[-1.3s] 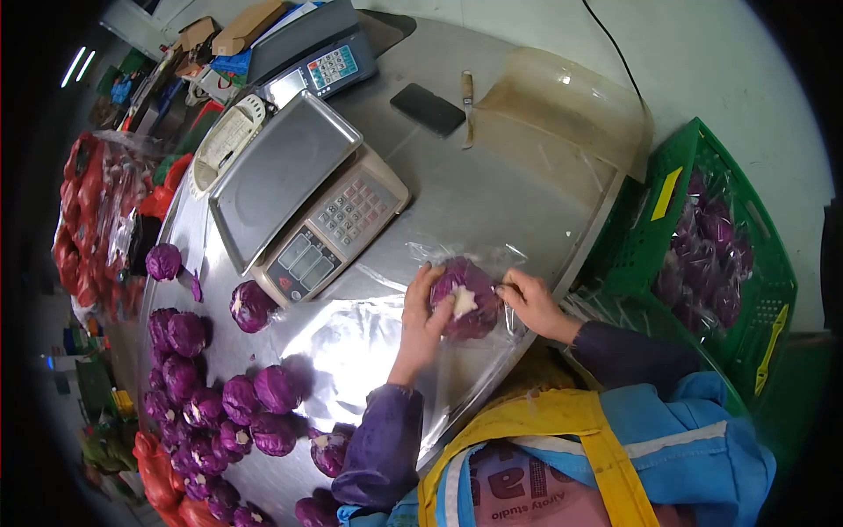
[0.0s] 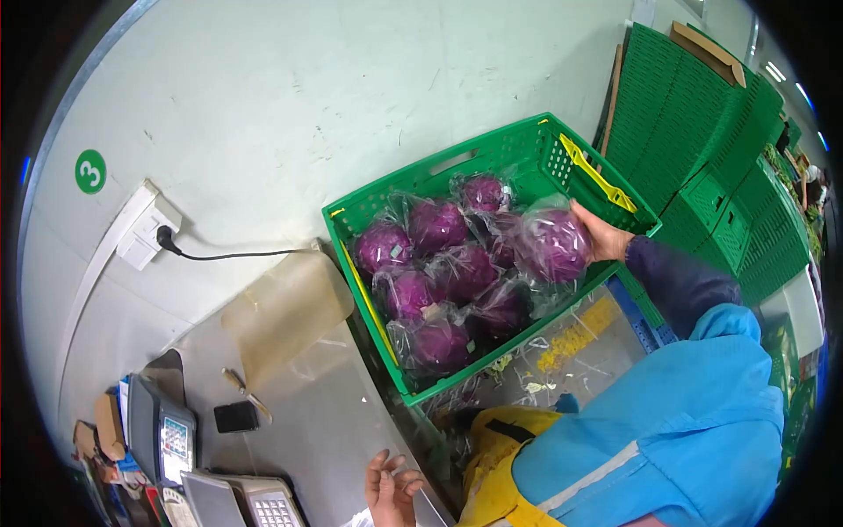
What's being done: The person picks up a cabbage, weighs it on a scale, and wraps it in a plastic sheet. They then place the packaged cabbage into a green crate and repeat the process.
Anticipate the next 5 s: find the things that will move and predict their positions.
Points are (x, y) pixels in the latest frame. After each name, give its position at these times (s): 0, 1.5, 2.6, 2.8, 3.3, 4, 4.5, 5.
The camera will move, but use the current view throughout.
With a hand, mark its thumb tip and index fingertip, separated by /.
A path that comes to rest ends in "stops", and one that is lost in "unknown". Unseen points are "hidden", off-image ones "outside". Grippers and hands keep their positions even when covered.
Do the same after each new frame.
tan flexible plastic sheet: (287, 319) (258, 382) (349, 455) (347, 451) (344, 446) (351, 466) (358, 512) (366, 519)
left hand: (386, 471)/(384, 454) outside unknown
right hand: (568, 202)/(544, 222) (307, 408)/(289, 408) (369, 479)/(353, 470) (367, 474)/(353, 465) (370, 455)/(349, 450) (354, 416)/(336, 386) (329, 485)/(332, 463) (322, 498)/(318, 459)

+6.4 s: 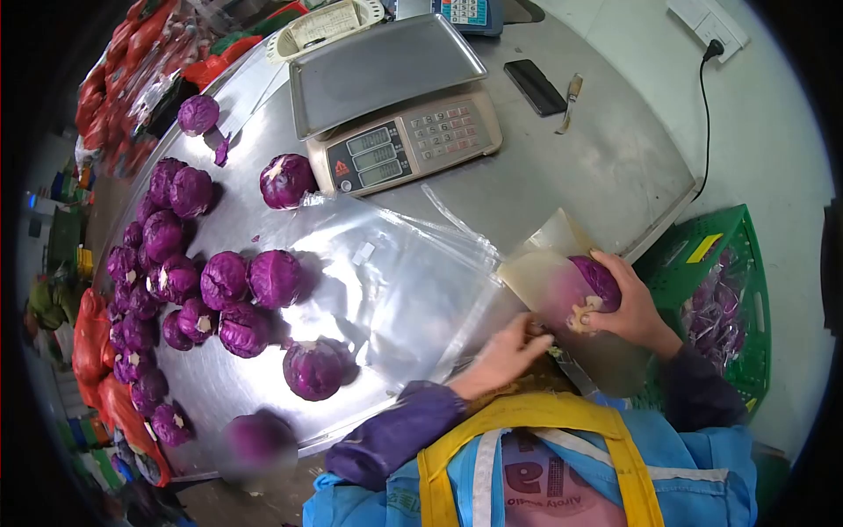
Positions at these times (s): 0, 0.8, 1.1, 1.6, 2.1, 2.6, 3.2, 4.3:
purple cabbage: (581, 294) (594, 305) (597, 318) (601, 294) (599, 302) (583, 286) (551, 259) (588, 225)
tan flexible plastic sheet: (573, 306) (572, 305) (562, 306) (577, 303) (573, 311) (560, 313) (537, 290) (578, 266)
clear plastic bag: (402, 287) (433, 239) (461, 224) (474, 210) (483, 215) (487, 218) (482, 222) (512, 234)
left hand: (549, 339)/(536, 318) (477, 254)/(478, 247) (496, 243)/(495, 237) (506, 253)/(507, 246) (514, 251)/(516, 244) (571, 269)/(586, 247) (517, 271)/(514, 265) (531, 230)/(536, 276)
right hand: (589, 321)/(600, 253) (601, 340)/(613, 274) (603, 357)/(610, 295) (609, 315)/(609, 260) (606, 323)/(603, 259) (577, 310)/(589, 255) (556, 268)/(576, 223) (669, 250)/(673, 262)

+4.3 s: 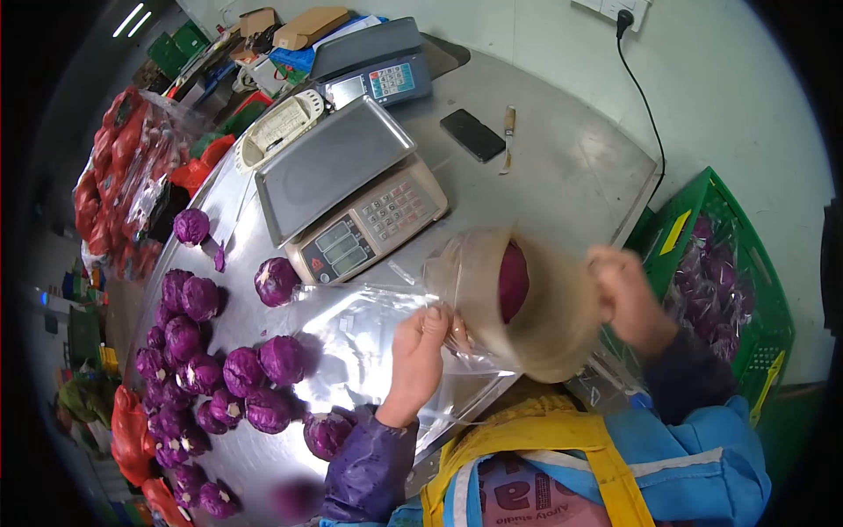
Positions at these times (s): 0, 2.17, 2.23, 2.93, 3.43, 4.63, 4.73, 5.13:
purple cabbage: (493, 279) (455, 261) (455, 261) (455, 261) (484, 286) (505, 248) (505, 247) (515, 257)
tan flexible plastic sheet: (529, 303) (583, 182) stops
clear plastic bag: (464, 290) (469, 298) (468, 298) (466, 286) (483, 294) (501, 258) (500, 256) (507, 261)
left hand: (435, 302)/(460, 334) (453, 375)/(476, 376) (450, 377)/(472, 379) (454, 345)/(441, 316) (420, 329)/(448, 332) (386, 256)/(395, 263) (376, 255)/(384, 262) (398, 253)/(405, 259)
right hand: (591, 272)/(595, 283) (597, 353)/(606, 342) (653, 317)/(658, 307) (501, 286)/(495, 278) (551, 303)/(550, 306) (569, 252)/(569, 254) (569, 255)/(569, 256) (556, 293)/(554, 260)

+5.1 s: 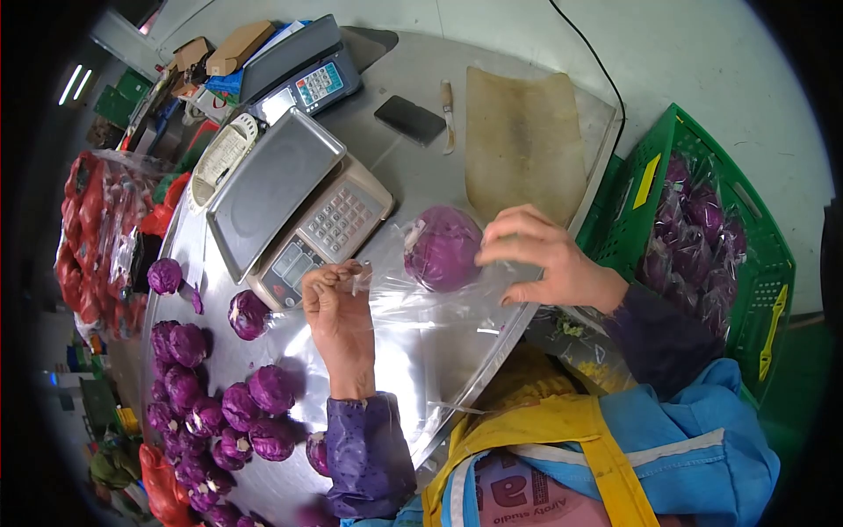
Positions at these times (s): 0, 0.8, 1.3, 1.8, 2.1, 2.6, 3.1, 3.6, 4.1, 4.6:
purple cabbage: (443, 248) (443, 248) (443, 248) (443, 248) (443, 248) (443, 248) (455, 304) (427, 308) (421, 304) (425, 293)
clear plastic bag: (441, 263) (440, 281) (447, 283) (444, 277) (451, 292) (451, 293) (456, 307) (438, 309) (430, 305) (433, 298)
left hand: (321, 282)/(331, 286) (310, 295)/(318, 293) (316, 297)/(327, 297) (321, 315)/(282, 284) (400, 295)/(404, 277) (391, 288)/(395, 282) (390, 338)/(404, 350) (377, 347)/(399, 361) (368, 312)/(378, 317) (344, 285)/(359, 288)
right hand: (506, 287)/(495, 251) (523, 339)/(542, 330) (530, 340)/(526, 260) (521, 298)/(511, 294) (521, 316)/(529, 279) (491, 311)/(498, 303) (530, 310)/(529, 321) (484, 269)/(498, 283) (477, 270)/(493, 282) (494, 268)/(512, 276)

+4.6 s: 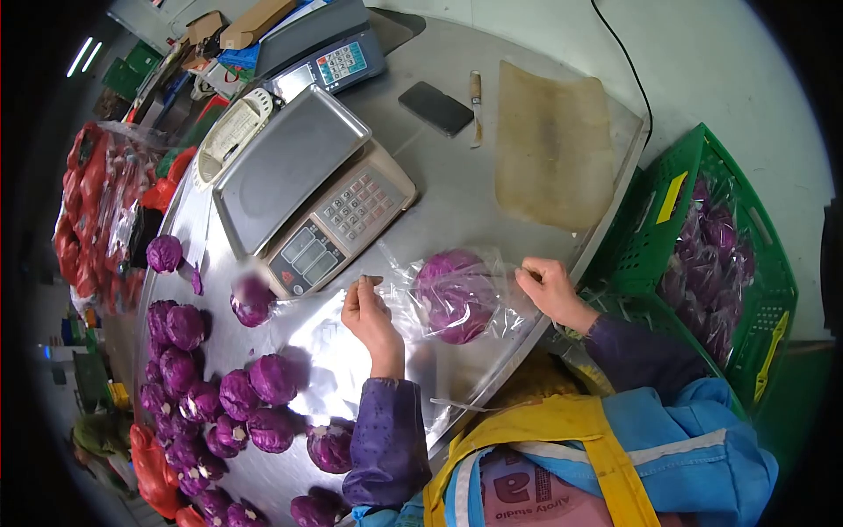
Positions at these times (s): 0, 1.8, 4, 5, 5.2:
purple cabbage: (454, 295) (755, 299) hidden hidden (751, 315)
clear plastic bag: (457, 298) (745, 278) hidden hidden (751, 312)
clear plastic bag: hidden hidden (340, 392) (350, 360) (350, 360)
left hand: (363, 279)/(379, 282) (643, 302)/(631, 269) (272, 468)/(267, 457) (229, 390)/(222, 385) (236, 387)/(226, 389)
right hand: (520, 272)/(537, 280) (778, 314)/(769, 286) (425, 309)/(418, 314) (427, 337)/(426, 338) (464, 304)/(462, 298)

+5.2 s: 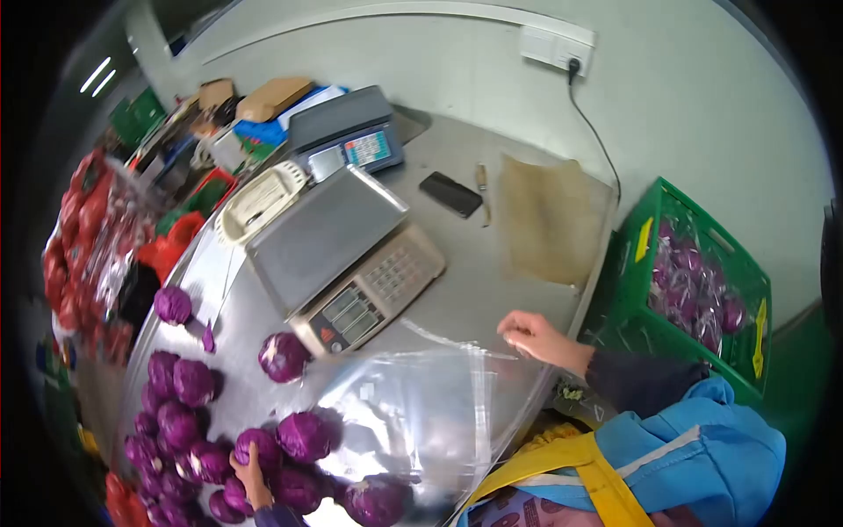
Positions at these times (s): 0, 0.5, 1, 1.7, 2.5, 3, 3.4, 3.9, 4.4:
purple cabbage: (258, 451) (217, 365) (298, 263) (295, 259) (480, 349) (474, 351) (471, 348) (459, 341) (531, 338)
tan flexible plastic sheet: (551, 220) (546, 217) (502, 287) (486, 327) (489, 373) (469, 384) (471, 380) (474, 359) (543, 341)
left hand: (252, 448)/(236, 452) (210, 356)/(192, 364) (310, 254)/(263, 249) (309, 239)/(258, 237) (506, 357)/(463, 328) (415, 406)/(369, 399) (391, 412)/(396, 409) (436, 355)/(446, 345) (537, 359)/(524, 357)
right hand: (505, 338)/(501, 335) (517, 283)/(508, 257) (489, 341)/(477, 319) (511, 252)/(513, 225) (542, 322)/(541, 321) (520, 316)/(522, 310) (522, 321)/(501, 307) (482, 333)/(469, 306) (558, 357)/(525, 300)

